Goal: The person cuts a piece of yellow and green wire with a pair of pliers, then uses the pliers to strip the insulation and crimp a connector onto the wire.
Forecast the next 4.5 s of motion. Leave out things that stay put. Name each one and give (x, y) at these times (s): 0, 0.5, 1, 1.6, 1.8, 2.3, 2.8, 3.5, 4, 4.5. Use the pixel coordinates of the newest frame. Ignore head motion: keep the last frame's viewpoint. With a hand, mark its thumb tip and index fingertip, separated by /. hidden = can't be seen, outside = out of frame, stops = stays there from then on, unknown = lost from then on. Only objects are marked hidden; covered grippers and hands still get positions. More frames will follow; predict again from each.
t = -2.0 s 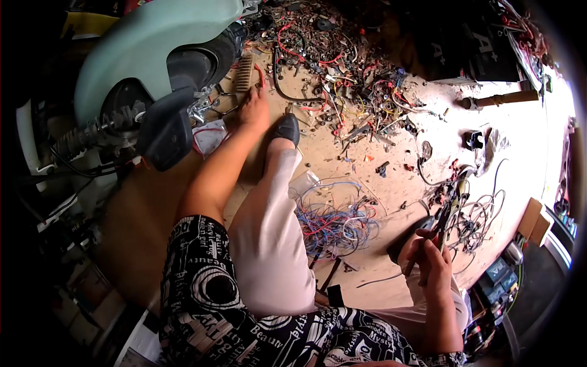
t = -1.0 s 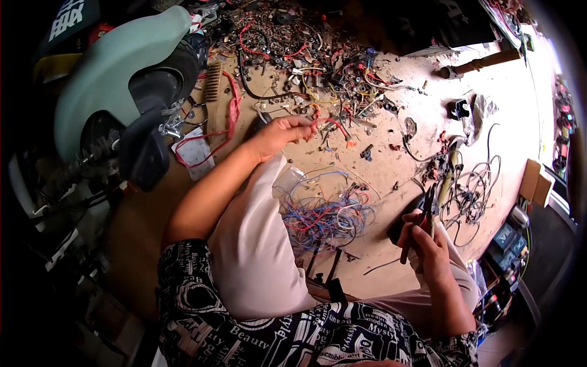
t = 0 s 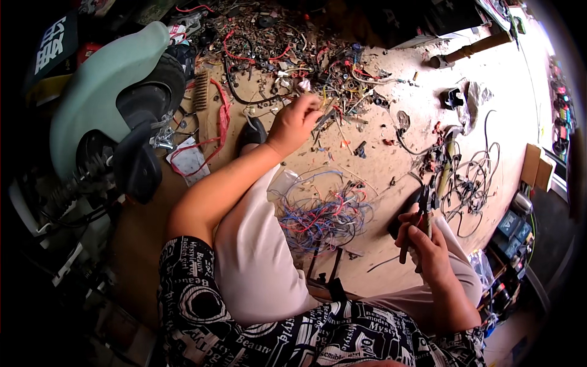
pliers: (422, 218) (421, 218) (424, 222) (427, 235) (426, 234) (420, 229) (422, 232) (420, 229) stops
short yellow wire: hidden hidden hidden (348, 99) (342, 90) (353, 211) stops
left hand: (315, 112)/(315, 105) (305, 119)/(308, 115) (341, 122)/(342, 116) (326, 106)/(326, 103) (322, 102)/(322, 96) (334, 177)/(334, 172) (331, 93)/(330, 90) (337, 118)/(339, 115) (332, 117)/(329, 113) (340, 164)/(339, 160)
right hand: (412, 227)/(403, 218) (410, 227)/(400, 220) (411, 234)/(402, 224) (416, 252)/(404, 242) (416, 251)/(404, 242) (410, 244)/(401, 235) (410, 249)/(401, 238) (407, 244)/(398, 235) stops

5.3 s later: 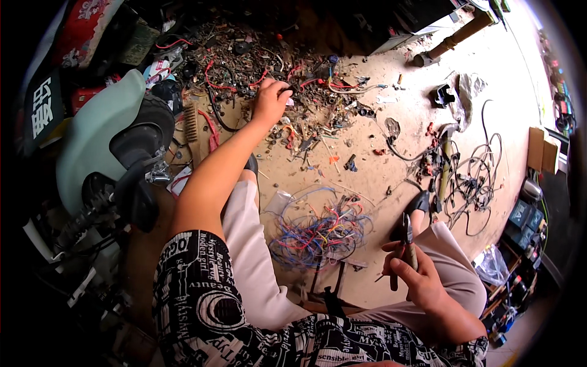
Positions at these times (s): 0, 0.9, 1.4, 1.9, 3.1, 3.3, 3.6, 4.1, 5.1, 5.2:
pliers: (407, 244) (402, 239) (404, 239) (405, 242) (404, 239) (401, 242) (402, 238) (401, 225) (397, 217) (397, 217)
black plastic connector: (283, 91) (273, 102) (294, 79) (279, 86) (212, 42) hidden hidden hidden hidden hidden
left hand: (288, 90)/(285, 85) (271, 106)/(276, 92) (291, 81)/(288, 76) (285, 78)/(281, 81) (220, 43)/(203, 41) (256, 81)/(253, 68) (250, 78)/(257, 70) (256, 62)/(257, 60) (268, 54)/(263, 53) (269, 53)/(264, 52)
right hand: (393, 261)/(386, 251) (390, 252)/(385, 244) (392, 254)/(386, 246) (394, 257)/(388, 249) (391, 254)/(387, 245) (388, 257)/(383, 247) (390, 255)/(383, 245) (388, 239)/(382, 232) (385, 231)/(379, 225) (385, 231)/(380, 224)

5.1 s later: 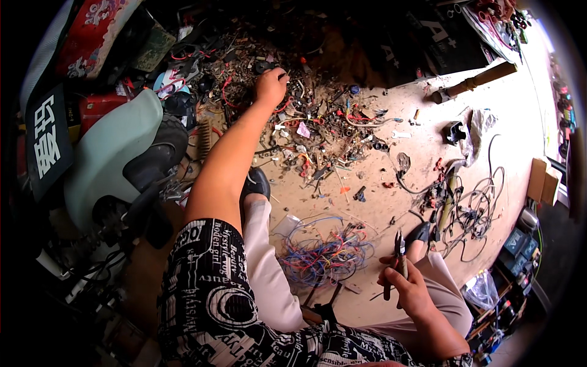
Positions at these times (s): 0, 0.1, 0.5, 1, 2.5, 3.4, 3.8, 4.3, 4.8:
short wire with black ring terminal: hidden hidden hidden hidden hidden (371, 173) (393, 225) (395, 233) (393, 234)
short wire with red ring terminal: hidden hidden hidden hidden (308, 120) (369, 195) (385, 247) (383, 247) hidden
left hand: (287, 76)/(282, 73) (288, 75)/(283, 72) (293, 87)/(287, 87) (287, 76)/(282, 78) (304, 123)/(298, 124) (362, 179)/(362, 178) (383, 230)/(381, 233) (387, 238)/(388, 240) (388, 238)/(384, 237)

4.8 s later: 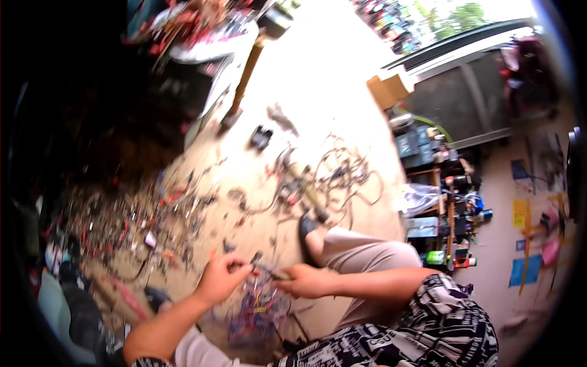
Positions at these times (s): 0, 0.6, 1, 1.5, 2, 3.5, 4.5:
pliers: (273, 272) (275, 260) (281, 258) (301, 227) (279, 253) (281, 257) (285, 252)
short wire with black ring terminal: (256, 260) (261, 251) (267, 249) (251, 223) (247, 230) (257, 246) (257, 233)
short wire with red ring terminal: hidden hidden hidden (257, 238) (265, 232) (268, 240) (269, 234)
left hand: (251, 266)/(251, 267) (256, 264)/(252, 260) (261, 259)/(257, 256) (253, 227)/(255, 227) (251, 235)/(250, 234) (261, 254)/(262, 250) (259, 238)/(261, 236)
right hand: (272, 284)/(282, 285) (275, 271)/(285, 268) (279, 266)/(286, 267) (293, 236)/(296, 245) (275, 263)/(282, 273) (277, 266)/(289, 276) (281, 262)/(292, 272)

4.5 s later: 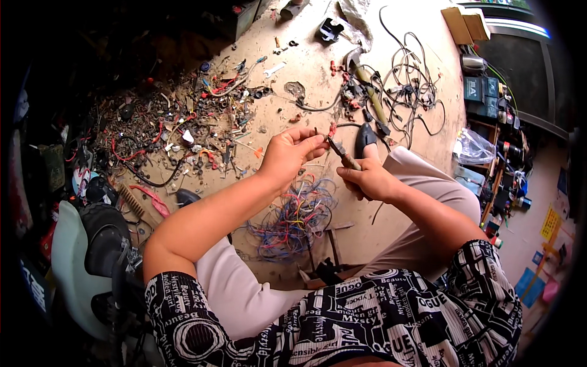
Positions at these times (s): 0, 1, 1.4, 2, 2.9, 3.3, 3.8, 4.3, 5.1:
pliers: (345, 158) (375, 147) (361, 148) (354, 158) (349, 158) (350, 156) (349, 156) (348, 158) (340, 164)
short wire with red ring terminal: (330, 133) (332, 162) hidden hidden hidden hidden hidden hidden hidden
pink-white wrapper scrap: (188, 137) (188, 137) (188, 137) (188, 137) (188, 137) (188, 137) (189, 136) (284, 165) (303, 137)
left hand: (318, 137)/(320, 135) (328, 167)/(325, 164) (276, 199)/(275, 191) (194, 150)/(186, 137) (207, 142)/(207, 138) (176, 140)/(175, 138) (192, 141)/(186, 131) (248, 165)/(248, 160) (186, 134)/(184, 134)
right hand: (338, 170)/(348, 183) (372, 132)/(366, 147) (361, 134)/(350, 147) (353, 147)/(344, 158) (342, 158)/(337, 165) (343, 160)/(337, 164) (340, 164)/(337, 165) (339, 170)/(335, 168) (332, 178)/(332, 174)

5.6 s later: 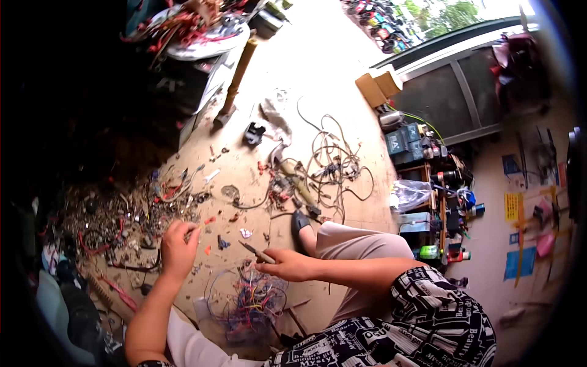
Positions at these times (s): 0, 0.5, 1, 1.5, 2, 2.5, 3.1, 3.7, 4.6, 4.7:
pliers: (260, 255) (258, 256) (264, 250) (262, 253) (265, 253) (267, 253) (272, 253) (283, 250) (275, 238) (278, 237)
yellow-green wire with red connector: (202, 226) (205, 222) (227, 231) (240, 237) (244, 239) (245, 239) (250, 244) (260, 244) (236, 245) (241, 239)
left hand: (197, 231)/(195, 229) (200, 230)/(200, 231) (218, 237)/(221, 237) (235, 245)/(238, 243) (240, 247)/(243, 242) (239, 246)/(242, 245) (246, 251)/(248, 250) (255, 251)/(256, 252) (226, 224)/(220, 217) (239, 236)/(232, 220)
right hand: (259, 268)/(265, 263) (256, 268)/(262, 266) (259, 265)/(267, 268) (260, 266)/(267, 269) (262, 265)/(269, 268) (265, 266)/(271, 265) (268, 266)/(277, 270) (277, 257)/(290, 259) (269, 255)/(275, 264) (270, 254)/(277, 261)

